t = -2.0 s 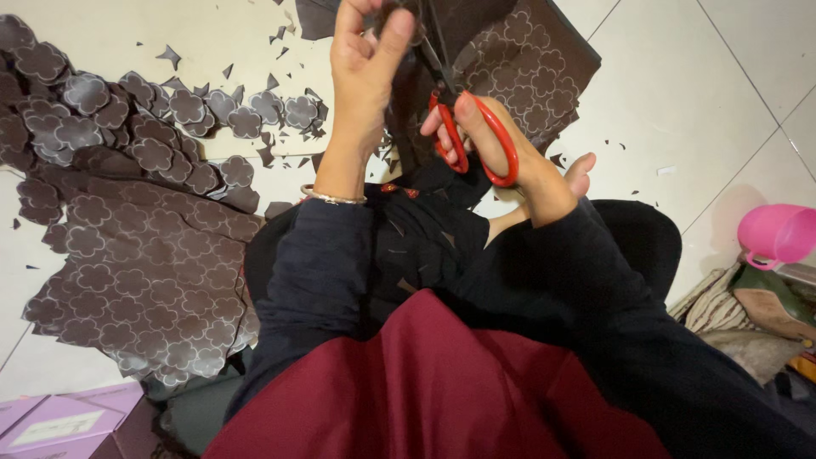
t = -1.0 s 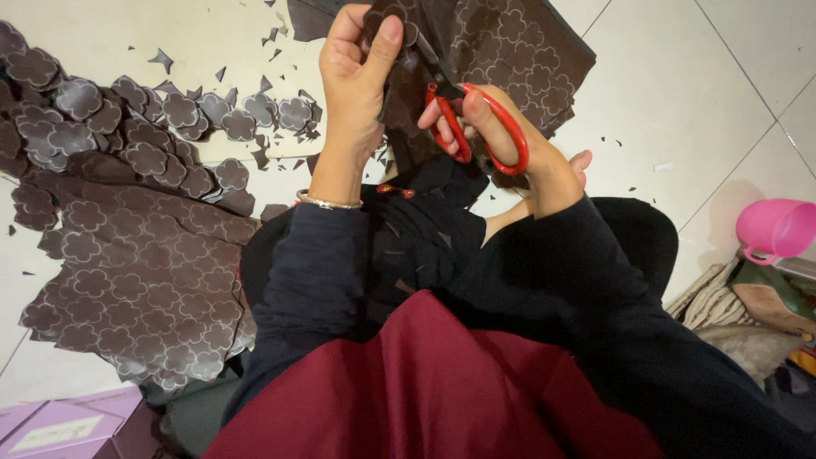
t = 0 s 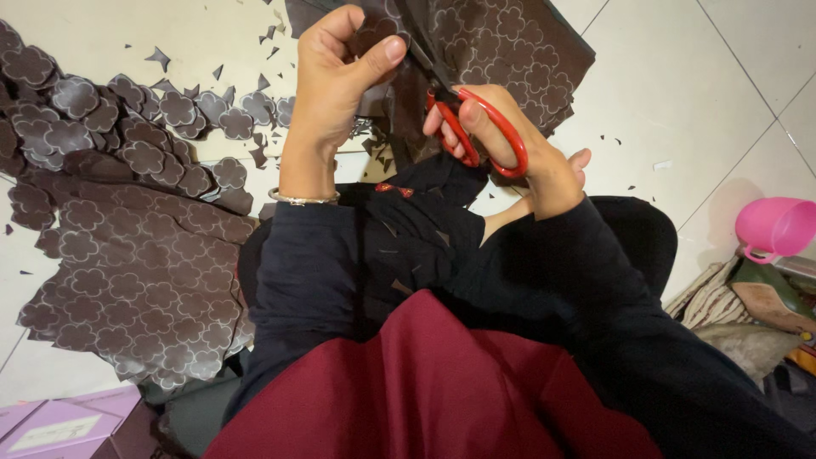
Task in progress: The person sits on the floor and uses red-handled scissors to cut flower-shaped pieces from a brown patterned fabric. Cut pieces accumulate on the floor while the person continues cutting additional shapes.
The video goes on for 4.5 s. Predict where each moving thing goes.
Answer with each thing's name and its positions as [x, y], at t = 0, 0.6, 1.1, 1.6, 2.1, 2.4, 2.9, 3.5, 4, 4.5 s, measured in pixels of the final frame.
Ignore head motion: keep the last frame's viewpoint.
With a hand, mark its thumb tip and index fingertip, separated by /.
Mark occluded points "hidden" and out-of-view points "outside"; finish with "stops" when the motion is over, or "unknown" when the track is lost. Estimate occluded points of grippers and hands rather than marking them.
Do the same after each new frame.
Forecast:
red-handled scissors: [446, 94] [447, 99] [442, 90] [434, 87] [427, 94] [427, 97] [425, 101] [437, 106] [445, 111] [443, 112]
brown flower-patterned fabric sheet: [402, 70] [402, 76] [401, 71] [399, 67] [394, 65] [395, 61] [391, 58] [379, 67] stops
brown fabric flower cutout: [380, 28] [380, 31] [376, 24] [373, 24] [363, 24] [359, 21] [344, 20] [326, 19] stops
left hand: [397, 45]/[380, 43] [400, 50]/[387, 45] [397, 33]/[371, 27] [388, 29]/[352, 17] [384, 24]/[343, 9] [377, 19]/[339, 13] [358, 27]/[363, 37] [351, 17]/outside [356, 21]/outside [358, 22]/outside
right hand: [474, 106]/[437, 132] [479, 120]/[453, 134] [461, 117]/[446, 129] [443, 110]/[424, 119] [447, 94]/[412, 129] [445, 101]/[412, 129] [441, 106]/[411, 134] [455, 109]/[444, 154] [476, 134]/[473, 151] [436, 128]/[440, 145]

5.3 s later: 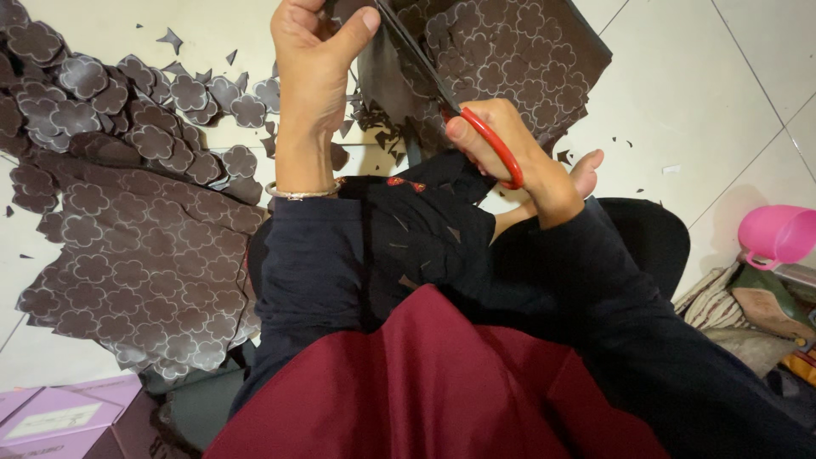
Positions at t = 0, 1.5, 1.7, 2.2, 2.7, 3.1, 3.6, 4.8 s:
red-handled scissors: [454, 108] [461, 108] [459, 106] [455, 104] [457, 103] [457, 101] [471, 98] [538, 30]
brown flower-patterned fabric sheet: [388, 66] [395, 68] [395, 71] [398, 73] [401, 73] [406, 75] [412, 70] [437, 24]
brown fabric flower cutout: [345, 14] [365, 10] [377, 16] [380, 15] [386, 27] [389, 26] [397, 29] hidden
left hand: [375, 16]/outside outside outside outside [365, 7]/[373, 6] [371, 16]/outside outside [452, 73]/[446, 50]
right hand: [457, 126]/[473, 151] [481, 106]/[459, 153] [484, 105]/[460, 153] [494, 101]/[457, 148] [506, 92]/[457, 133] [487, 121]/[451, 155] [503, 106]/[474, 147] [479, 59]/[500, 43]

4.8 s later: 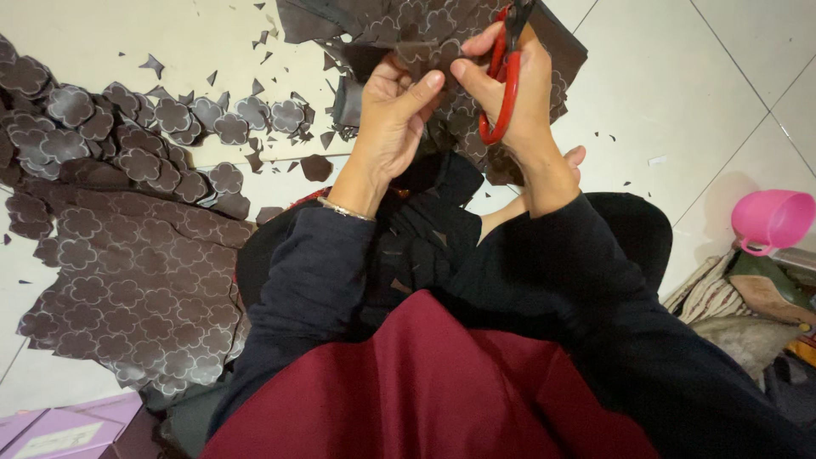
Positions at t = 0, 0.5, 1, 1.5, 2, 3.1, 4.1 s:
red-handled scissors: [514, 32] [526, 33] [527, 37] [528, 28] [454, 96] [454, 104] [451, 103]
brown flower-patterned fabric sheet: [414, 32] [416, 39] [415, 39] [386, 33] [291, 33] [286, 39] [291, 40]
left hand: [433, 78]/[426, 57] [403, 79]/[419, 79] [412, 65]/[434, 83] [405, 74]/[412, 67] [352, 28]/[355, 18] [355, 30]/[359, 21] [362, 34]/[357, 21]
right hand: [458, 64]/[478, 46] [466, 66]/[486, 47] [459, 70]/[478, 60] [470, 55]/[491, 43] [434, 119]/[478, 123] [431, 131]/[482, 126] [437, 127]/[470, 136]

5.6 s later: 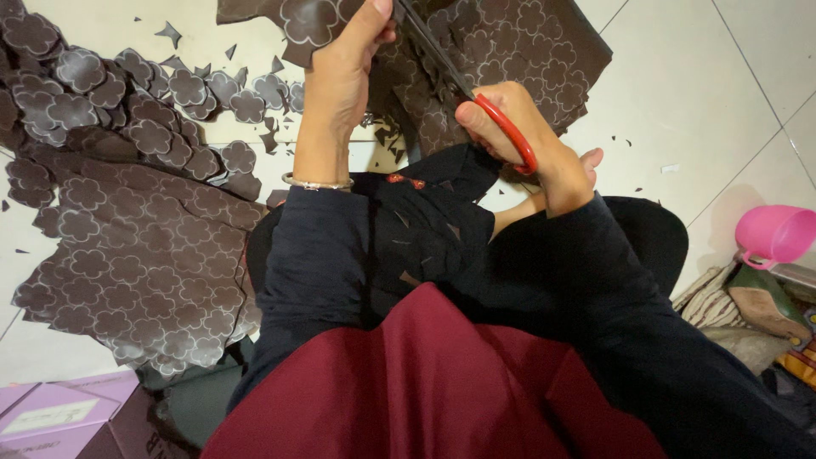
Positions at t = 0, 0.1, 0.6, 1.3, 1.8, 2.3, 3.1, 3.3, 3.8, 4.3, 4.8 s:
red-handled scissors: [469, 96] [466, 96] [457, 96] [454, 98] [447, 96] [483, 73] [524, 42] [520, 41] [510, 44] [519, 43] [576, 51]
brown flower-patterned fabric sheet: [309, 18] [308, 18] [312, 20] [312, 21] [319, 20] [306, 17] [391, 24] [386, 20] [385, 19] [411, 16] [494, 24]
brown fabric flower cutout: hidden hidden hidden hidden hidden hidden [453, 58] [448, 54] [442, 56] [426, 64] [449, 58]
left hand: [377, 7]/[381, 1] [378, 7]/[382, 3] [387, 9]/[389, 9] [389, 8]/[392, 10] [397, 7]/[398, 12] [356, 4]/[360, 1] [428, 39]/[432, 29] [420, 34]/[421, 23] [417, 34]/[420, 30] [419, 55]/[421, 47] [451, 52]/[448, 29]
right hand: [463, 112]/[485, 137] [466, 111]/[480, 138] [472, 100]/[475, 147] [467, 101]/[471, 149] [464, 98]/[468, 150] [509, 81]/[470, 128] [465, 66]/[478, 56] [460, 65]/[474, 57] [455, 71]/[469, 66] [466, 56]/[467, 54] [514, 45]/[509, 39]

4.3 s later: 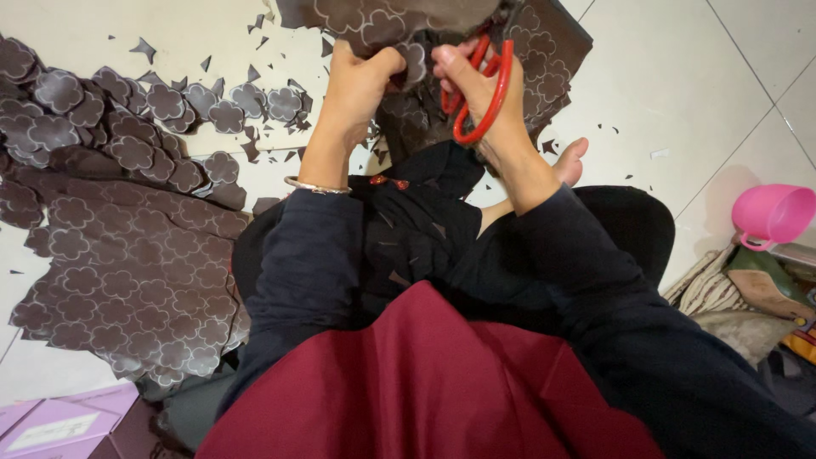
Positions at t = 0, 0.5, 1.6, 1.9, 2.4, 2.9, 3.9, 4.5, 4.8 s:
red-handled scissors: [498, 36] [557, 40] [471, 93] [476, 92] [472, 93] [466, 94] [464, 93] [478, 65] [494, 38]
brown flower-patterned fabric sheet: [389, 15] [472, 19] [415, 41] [412, 44] [407, 51] [402, 54] [405, 58] [421, 43] [434, 30]
brown fabric flower cutout: [408, 62] [429, 55] [374, 23] [374, 25] [374, 28] [373, 32] [378, 41] [380, 37] [428, 80]
left hand: [399, 54]/[402, 45] [431, 49]/[426, 26] [376, 10]/outside [378, 18]/outside [378, 21]/[379, 8] [377, 24]/[373, 5] [386, 34]/[376, 15] [383, 36]/[365, 3] [431, 85]/outside
right hand: [445, 52]/[448, 50] [493, 38]/[489, 33] [462, 110]/[462, 136] [474, 105]/[483, 137] [472, 108]/[487, 141] [475, 96]/[486, 146] [470, 93]/[489, 139] [499, 77]/[479, 117] [461, 64]/[461, 71]

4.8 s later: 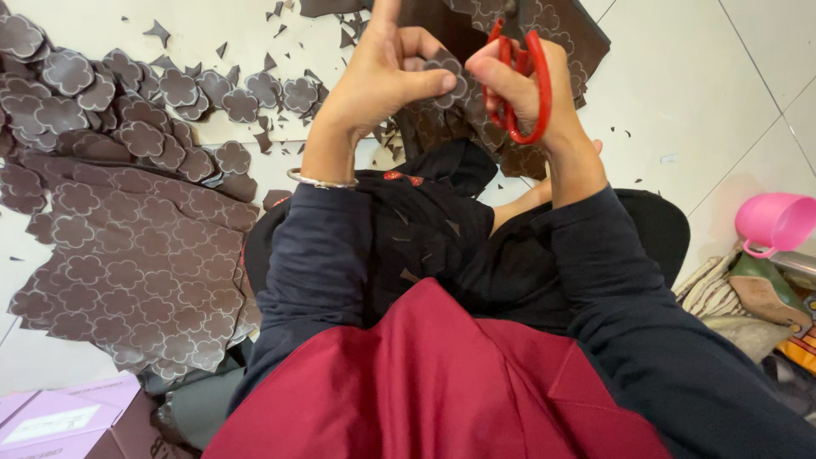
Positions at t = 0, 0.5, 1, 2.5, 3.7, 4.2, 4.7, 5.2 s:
red-handled scissors: [513, 36] [536, 20] [483, 50] [460, 68] [466, 71] [455, 71] [452, 71] [462, 69]
brown flower-patterned fabric sheet: [453, 26] [482, 31] [480, 16] [484, 26] stops
brown fabric flower cutout: [442, 77] [465, 50] [427, 16] [420, 6] [410, 17] [412, 11] stops
left hand: [445, 81]/outside [470, 72]/outside [424, 14]/outside [425, 14]/outside [417, 19]/outside [421, 13]/outside [423, 16]/outside [416, 13]/outside
right hand: [478, 62]/[476, 68] [497, 41]/[495, 40] [473, 72]/[452, 67] [483, 83]/[453, 108] [471, 84]/[480, 112] [474, 83]/[459, 113] [467, 83]/[451, 115] [490, 79]/[473, 114]

